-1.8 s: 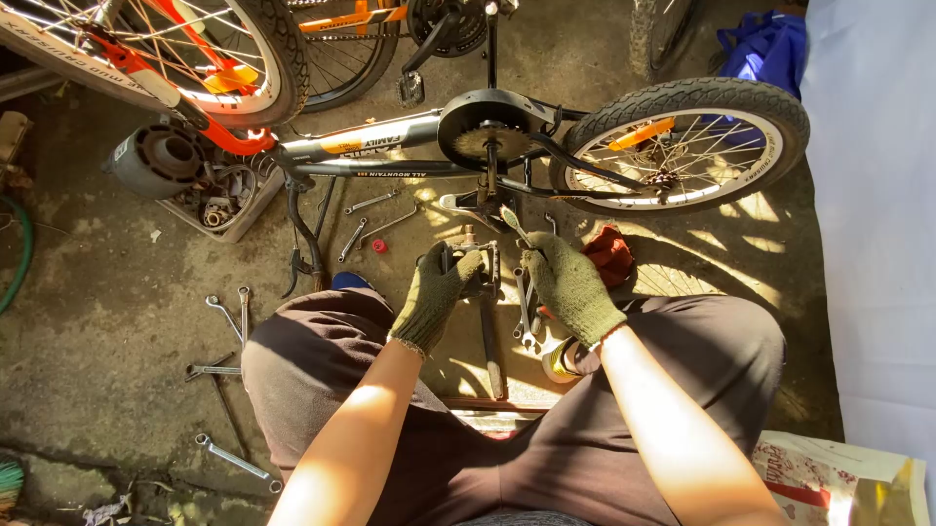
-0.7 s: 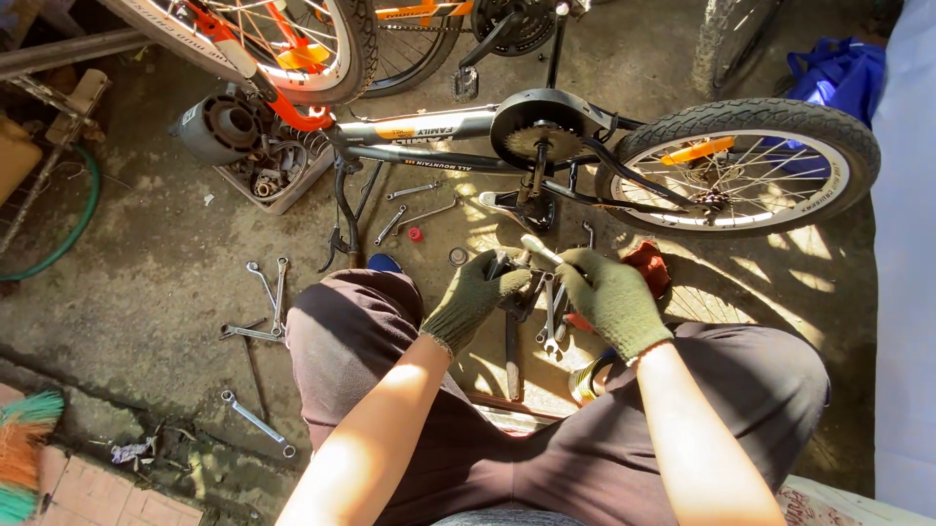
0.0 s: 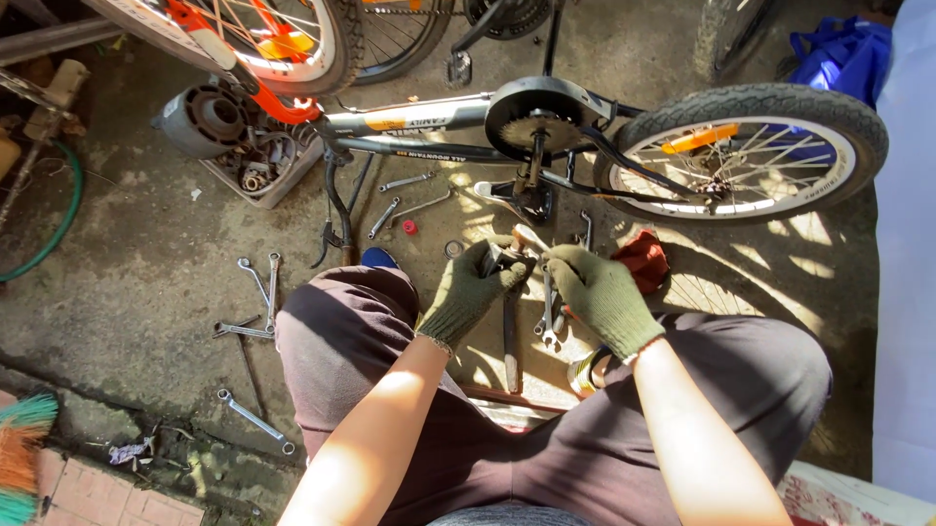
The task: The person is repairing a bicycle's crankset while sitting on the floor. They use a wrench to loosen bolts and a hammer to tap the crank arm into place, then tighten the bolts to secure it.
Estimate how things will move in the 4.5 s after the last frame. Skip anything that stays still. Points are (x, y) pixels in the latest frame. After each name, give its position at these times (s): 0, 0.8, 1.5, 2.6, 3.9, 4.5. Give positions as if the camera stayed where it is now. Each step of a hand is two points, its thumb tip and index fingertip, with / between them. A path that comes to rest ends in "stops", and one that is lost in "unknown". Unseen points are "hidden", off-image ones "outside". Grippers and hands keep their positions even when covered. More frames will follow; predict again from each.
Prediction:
black and silver bicycle pedal: (507, 270) (501, 258) (518, 256) (558, 146) (553, 157) (544, 164)
old white and green toothbrush: (546, 250) (550, 242) (561, 227) (619, 100) (602, 132) (612, 136)
left hand: (532, 272)/(514, 242) (526, 266)/(512, 242) (536, 243)/(520, 222) (584, 113)/(564, 94) (577, 144)/(569, 124) (571, 142)/(559, 127)
right hand: (550, 268)/(545, 256) (552, 262)/(546, 242) (559, 245)/(557, 229) (630, 129)/(623, 81) (615, 152)/(604, 125) (623, 154)/(614, 121)

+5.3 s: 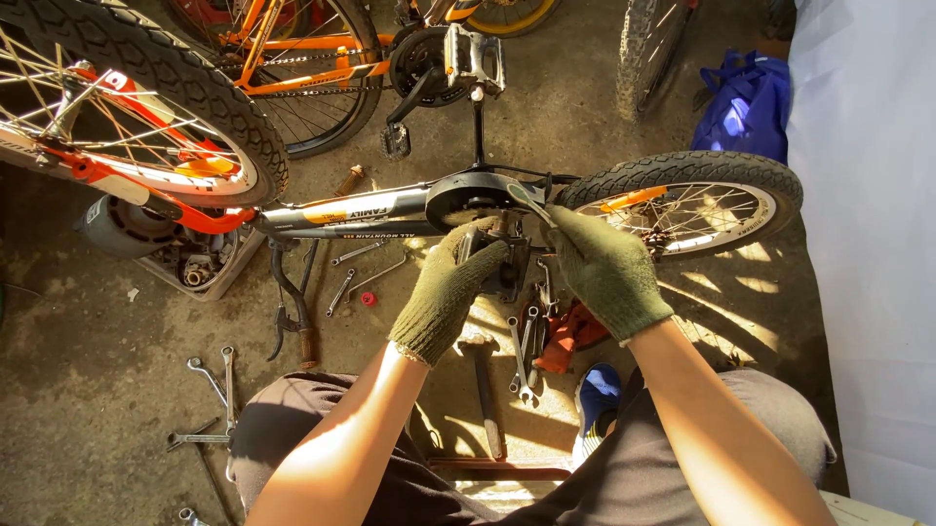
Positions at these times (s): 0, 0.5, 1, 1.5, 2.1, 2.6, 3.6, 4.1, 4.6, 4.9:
black and silver bicycle pedal: (494, 262) (489, 256) (482, 252) (474, 242) (476, 244) (478, 239) (480, 241) (481, 248) (500, 265) (498, 268)
old white and green toothbrush: (548, 218) (537, 229) (529, 234) (543, 219) (533, 227) (523, 231) (540, 213) (538, 231) (542, 229) (558, 211)
left hand: (517, 242)/(502, 221) (501, 234)/(492, 216) (501, 239)/(488, 215) (490, 248)/(478, 214) (482, 256)/(479, 207) (486, 242)/(486, 205) (499, 249)/(489, 208) (506, 229)/(491, 214) (505, 235)/(506, 229) (499, 236)/(501, 232)
right hand: (552, 232)/(545, 211) (539, 245)/(541, 216) (542, 247)/(536, 233) (556, 234)/(548, 217) (546, 243)/(540, 230) (537, 249)/(536, 225) (551, 232)/(545, 217) (554, 244)/(547, 224) (557, 238)/(546, 220) (569, 221)/(557, 204)

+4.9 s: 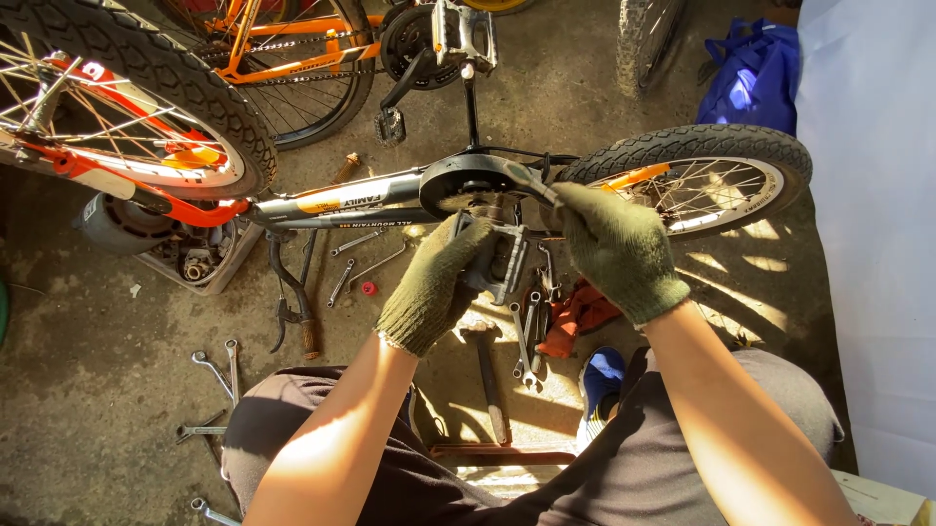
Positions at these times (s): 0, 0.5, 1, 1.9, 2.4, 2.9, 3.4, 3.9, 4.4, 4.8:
old white and green toothbrush: (550, 196) (531, 215) (537, 214) (548, 199) (534, 214) (548, 202) (536, 214) (553, 204) (552, 208) (524, 225)
left hand: (491, 223)/(493, 219) (498, 208)/(497, 199) (508, 223)/(494, 218) (515, 216)/(499, 213) (512, 213)/(501, 215) (513, 222)/(500, 224) (502, 216)/(496, 209) (489, 219)/(484, 204) (478, 217)/(479, 201) (500, 236)/(496, 231)
right hand: (562, 207)/(549, 188) (547, 228)/(537, 207) (545, 230)/(541, 208) (557, 212)/(549, 192) (549, 227)/(540, 209) (553, 214)/(547, 194) (552, 227)/(543, 209) (560, 223)/(550, 200) (557, 221)/(548, 199) (544, 250)/(530, 205)

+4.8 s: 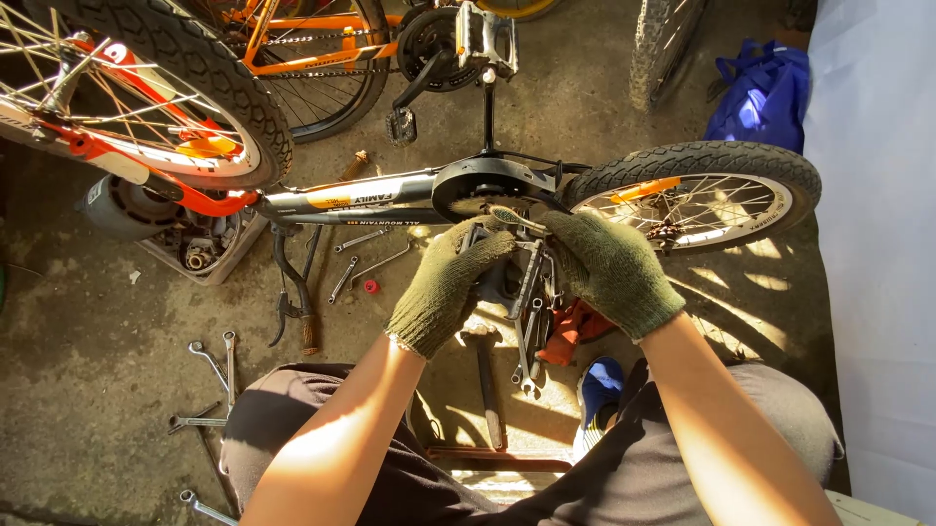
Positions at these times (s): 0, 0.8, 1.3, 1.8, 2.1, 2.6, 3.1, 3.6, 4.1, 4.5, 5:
black and silver bicycle pedal: (503, 273) (488, 249) (504, 280) (487, 271) (494, 271) (504, 272) (483, 261) (497, 269) (491, 267) (496, 271) (478, 238)
old white and green toothbrush: (537, 228) (571, 210) (538, 236) (559, 231) (550, 234) (544, 235) (578, 208) (541, 236) (559, 223) (548, 218) (556, 220)
left hand: (515, 238)/(511, 233) (499, 213)/(490, 199) (522, 252)/(509, 227) (508, 241)/(498, 221) (511, 243)/(503, 228) (517, 245)/(509, 226) (482, 223)/(480, 208) (512, 236)/(503, 217) (494, 230)/(499, 225) (505, 240)/(500, 231) (513, 230)/(495, 209)
right hand: (556, 254)/(544, 209) (585, 227)/(569, 204) (558, 248)/(552, 230) (574, 242)/(563, 227) (569, 242)/(562, 223) (561, 244)/(556, 226) (583, 220)/(573, 202) (563, 246)/(555, 230) (575, 231)/(571, 214) (557, 229)/(554, 212) (580, 242)/(572, 222)

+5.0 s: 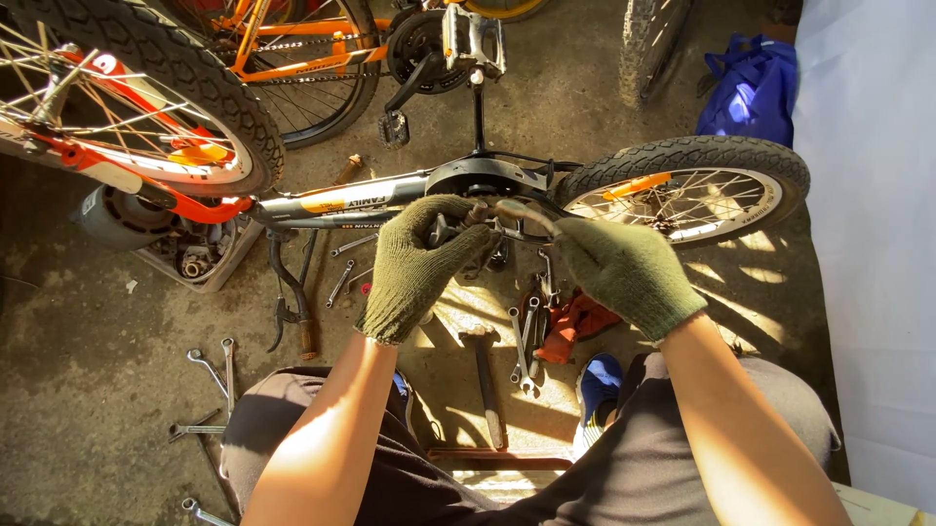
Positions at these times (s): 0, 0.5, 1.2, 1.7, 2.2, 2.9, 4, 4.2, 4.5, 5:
black and silver bicycle pedal: (467, 243) (465, 237) (468, 232) (468, 230) (464, 232) (447, 222) (468, 227) (475, 248) (477, 263) (478, 267)
old white and green toothbrush: (544, 221) (542, 227) (518, 231) (524, 245) (517, 246) (515, 250) (522, 254) (517, 229) (541, 206) (532, 214)
left hand: (500, 233)/(481, 213) (492, 231)/(474, 210) (497, 234)/(483, 215) (497, 232)/(489, 216) (498, 231)/(489, 211) (454, 203)/(438, 196) (474, 216)/(459, 205) (502, 226)/(487, 210) (483, 229)/(478, 220) (485, 231)/(485, 227)
right hand: (569, 242)/(560, 222) (561, 252)/(554, 228) (528, 270)/(511, 231) (535, 255)/(505, 246) (533, 266)/(507, 261) (569, 327)/(553, 324) (532, 277)/(520, 280) (526, 256)/(522, 230) (558, 222)/(543, 196) (550, 233)/(539, 212)

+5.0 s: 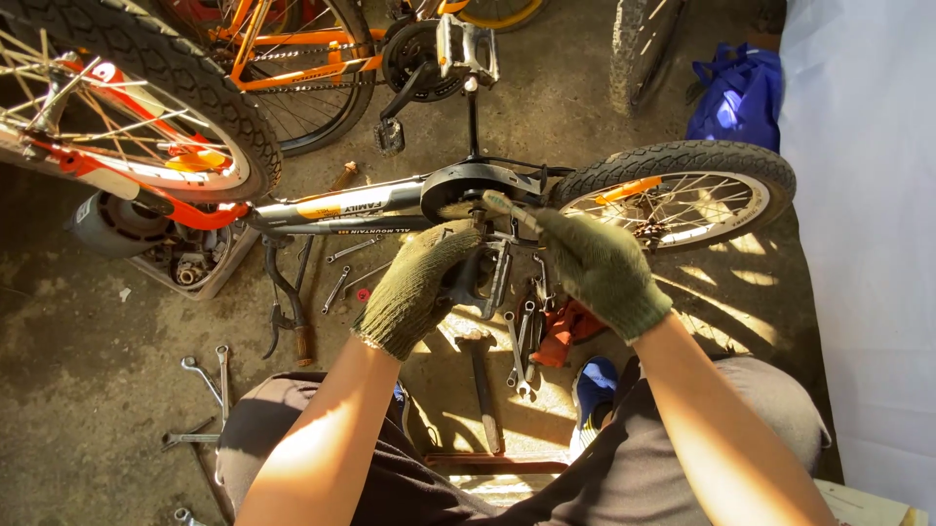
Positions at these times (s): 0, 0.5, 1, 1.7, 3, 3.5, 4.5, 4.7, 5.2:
black and silver bicycle pedal: (474, 272) (480, 274) (481, 277) (473, 266) (473, 265) (466, 259) (459, 249) (461, 241) (461, 238)
old white and green toothbrush: (528, 219) (515, 239) (526, 240) (518, 248) (543, 214) (528, 219) (541, 215) (506, 241) (520, 217)
left hand: (481, 236)/(481, 232) (488, 241)/(485, 235) (501, 256)/(492, 235) (493, 248)/(478, 228) (508, 269)/(487, 225) (489, 256)/(447, 187) (474, 253)/(456, 201) (467, 255)/(450, 191) (482, 251)/(453, 190)
right hand: (545, 238)/(535, 217) (537, 268)/(527, 230) (543, 249)/(528, 231) (540, 271)/(535, 240) (557, 227)/(547, 213) (558, 231)/(507, 185) (560, 240)/(553, 225) (522, 271)/(528, 253) (523, 242)/(529, 246)

